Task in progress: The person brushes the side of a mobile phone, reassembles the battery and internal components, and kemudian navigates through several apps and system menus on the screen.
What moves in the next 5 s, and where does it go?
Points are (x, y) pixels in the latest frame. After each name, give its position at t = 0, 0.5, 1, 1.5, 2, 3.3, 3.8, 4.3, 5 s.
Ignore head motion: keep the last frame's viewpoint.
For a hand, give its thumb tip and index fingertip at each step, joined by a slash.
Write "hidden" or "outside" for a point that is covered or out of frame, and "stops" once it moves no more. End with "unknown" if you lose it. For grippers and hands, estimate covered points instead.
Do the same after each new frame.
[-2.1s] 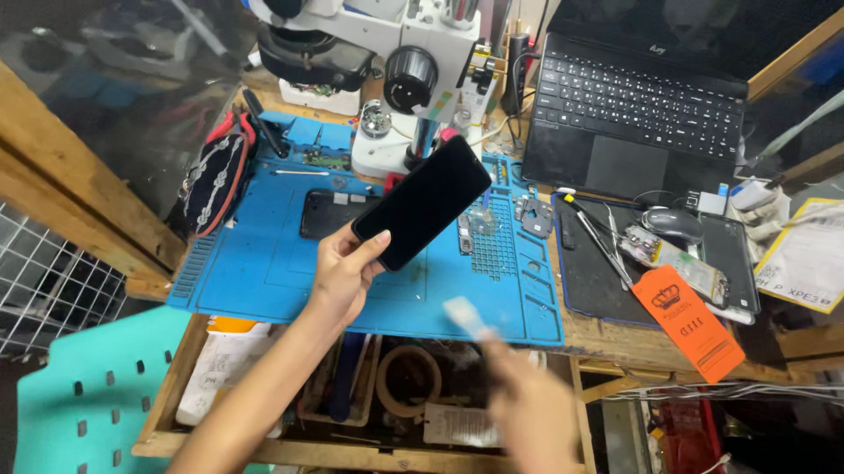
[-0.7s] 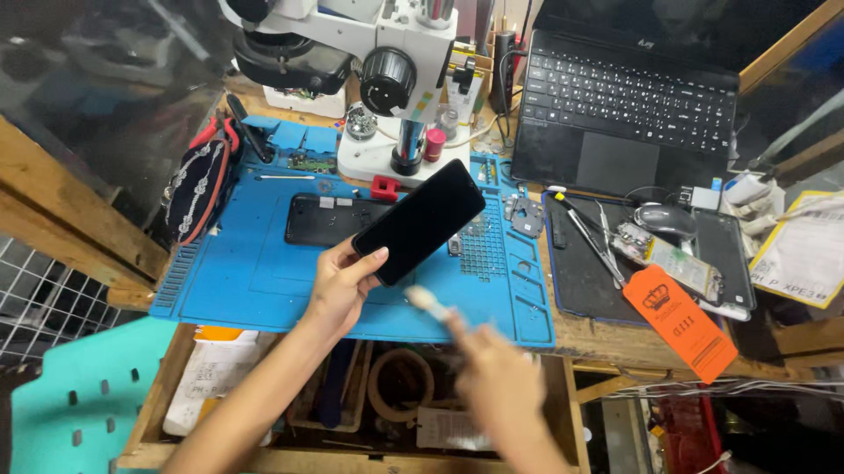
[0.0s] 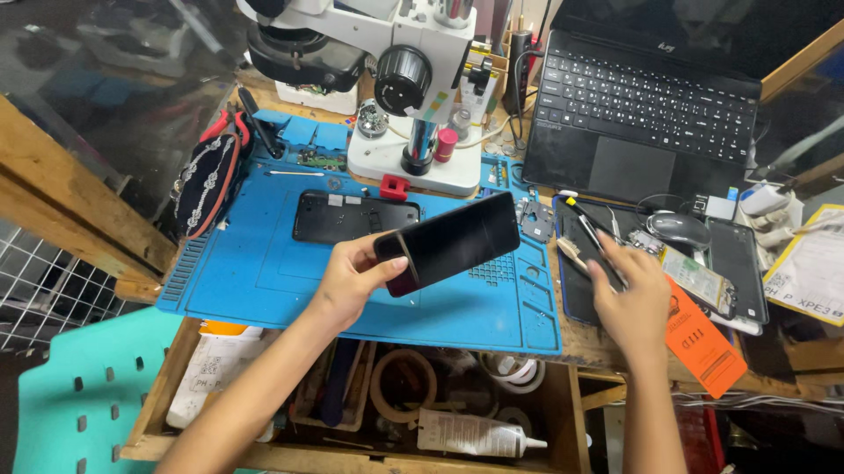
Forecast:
black smartphone with exposed battery: (448, 244) (459, 274) (438, 286) (460, 259) (459, 283) stops
left hand: (402, 261)/(410, 241) (386, 289)/(430, 265) (363, 290)/(417, 290) (405, 283)/(418, 250) (440, 295)/(456, 255) (434, 294)/(462, 259) stops
right hand: (589, 267)/(597, 235) (514, 282)/(511, 256) (503, 300)/(491, 284) (520, 253)/(521, 236) (473, 227)/(466, 218) (491, 288)/(474, 195) (491, 296)/(479, 205) stops

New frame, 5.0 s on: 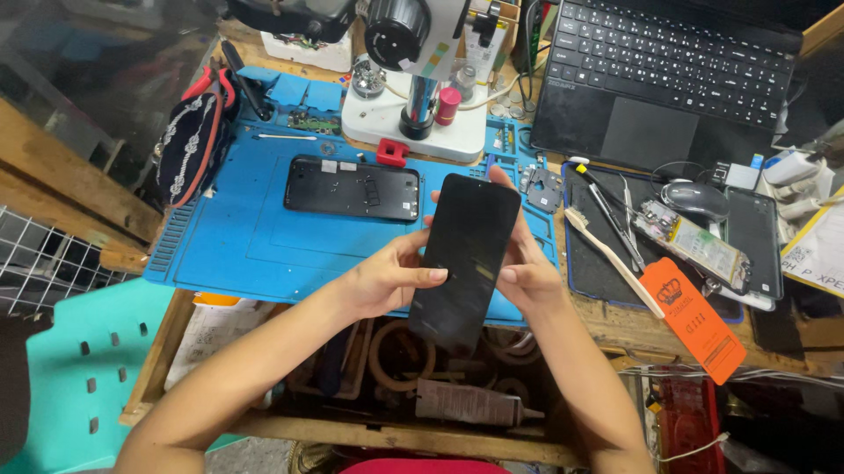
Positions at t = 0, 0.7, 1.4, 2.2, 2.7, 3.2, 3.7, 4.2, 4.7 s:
black smartphone with exposed battery: (464, 261) (429, 222) (440, 269) (442, 275) (443, 275) (425, 302) (400, 285) (404, 286) (411, 289)
left hand: (443, 275)/(467, 236) (403, 227)/(419, 202) (418, 285)/(449, 238) (417, 293)/(449, 247) (419, 293)/(450, 253) (410, 269)/(441, 295) (403, 268)/(423, 309) (410, 270)/(427, 310) (419, 279)/(436, 314)
right hand: (502, 279)/(490, 169) (466, 289)/(444, 271) (482, 282)/(479, 171) (474, 294)/(475, 181) (475, 297)/(478, 183) (440, 290)/(451, 200) (449, 269)/(443, 206) (444, 266)/(445, 210) (440, 267)/(442, 213)

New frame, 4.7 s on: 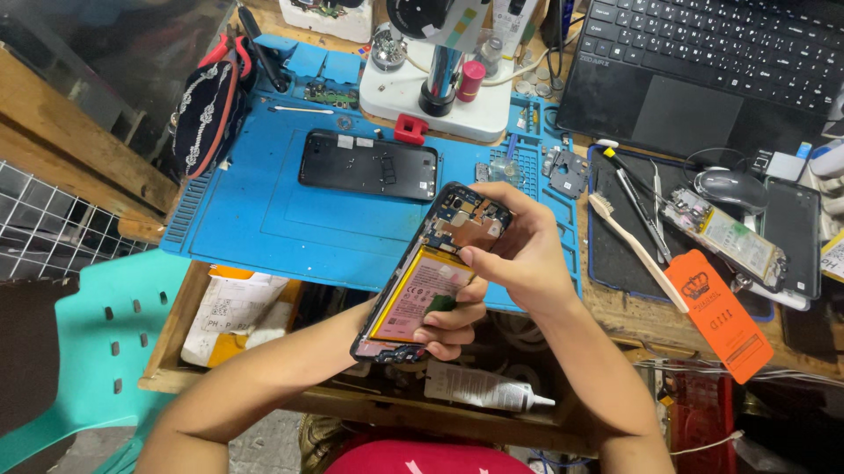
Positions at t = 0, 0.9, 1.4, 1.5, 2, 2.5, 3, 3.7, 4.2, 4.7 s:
black smartphone with exposed battery: (430, 274) (434, 275) (437, 278) (438, 279) (438, 279) (466, 234) (467, 244) stops
left hand: (438, 264)/(455, 301) (435, 263)/(455, 303) (445, 269)/(461, 305) (442, 268)/(462, 306) (447, 269)/(461, 304) (440, 201)/(465, 199) (465, 221)/(477, 197) (465, 228)/(476, 205) stops
right hand: (461, 252)/(466, 196) (467, 252)/(468, 200) (462, 247)/(465, 197) (463, 249)/(466, 199) (465, 248)/(466, 193) (508, 263)/(502, 231) (503, 263)/(505, 246) (502, 265)/(505, 255) stops

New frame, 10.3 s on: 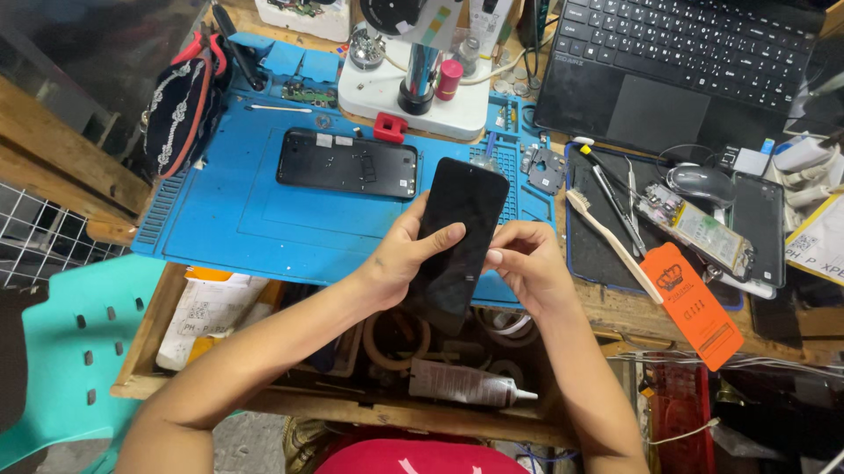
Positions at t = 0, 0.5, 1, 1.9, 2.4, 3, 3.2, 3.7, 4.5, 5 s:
black smartphone with exposed battery: (456, 242) (468, 232) (482, 215) (457, 253) (446, 248) stops
left hand: (460, 226)/(465, 194) (469, 223)/(463, 191) (471, 236)/(471, 194) (403, 267)/(426, 254) (389, 263)/(421, 228) (385, 272)/(422, 233) (384, 271)/(423, 233) (387, 264)/(417, 238) stops
right hand: (493, 254)/(494, 250) (477, 272)/(479, 246) (488, 259)/(492, 237) (482, 283)/(477, 263) (455, 271)/(449, 230) (444, 283)/(435, 233) (444, 282)/(434, 233) (444, 283)/(435, 236) stops

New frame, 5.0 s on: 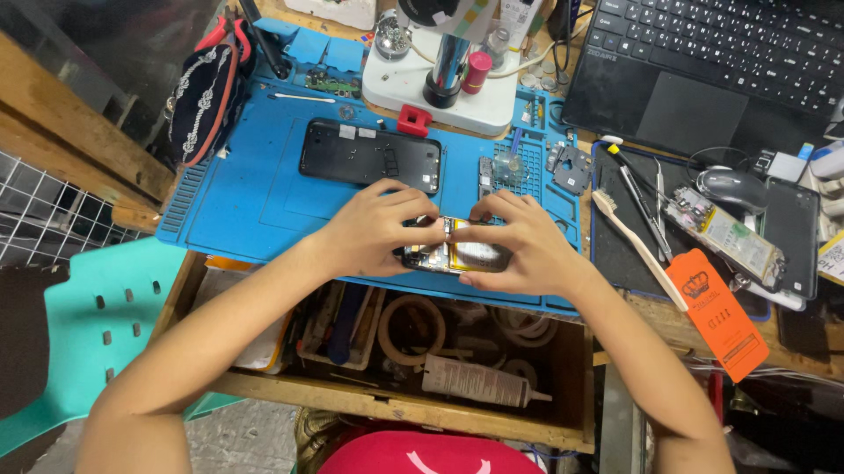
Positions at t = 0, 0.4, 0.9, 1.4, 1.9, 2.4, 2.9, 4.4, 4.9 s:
black smartphone with exposed battery: (462, 245) (461, 246) (462, 245) (462, 244) (460, 243) (461, 243) (462, 244) (483, 216) (485, 215)
left hand: (407, 262)/(437, 236) (410, 262)/(437, 238) (408, 261)/(435, 238) (409, 258)/(438, 233) (407, 253)/(436, 232) (405, 259)/(437, 235) (411, 259)/(438, 236) (438, 221)/(452, 204) (441, 219)/(452, 199)
right hand: (466, 283)/(455, 240) (464, 283)/(457, 238) (464, 282)/(457, 236) (466, 281)/(455, 236) (464, 282)/(456, 236) (466, 282)/(455, 239) (470, 278)/(459, 237) (491, 211)/(483, 203) (492, 206)/(484, 199)

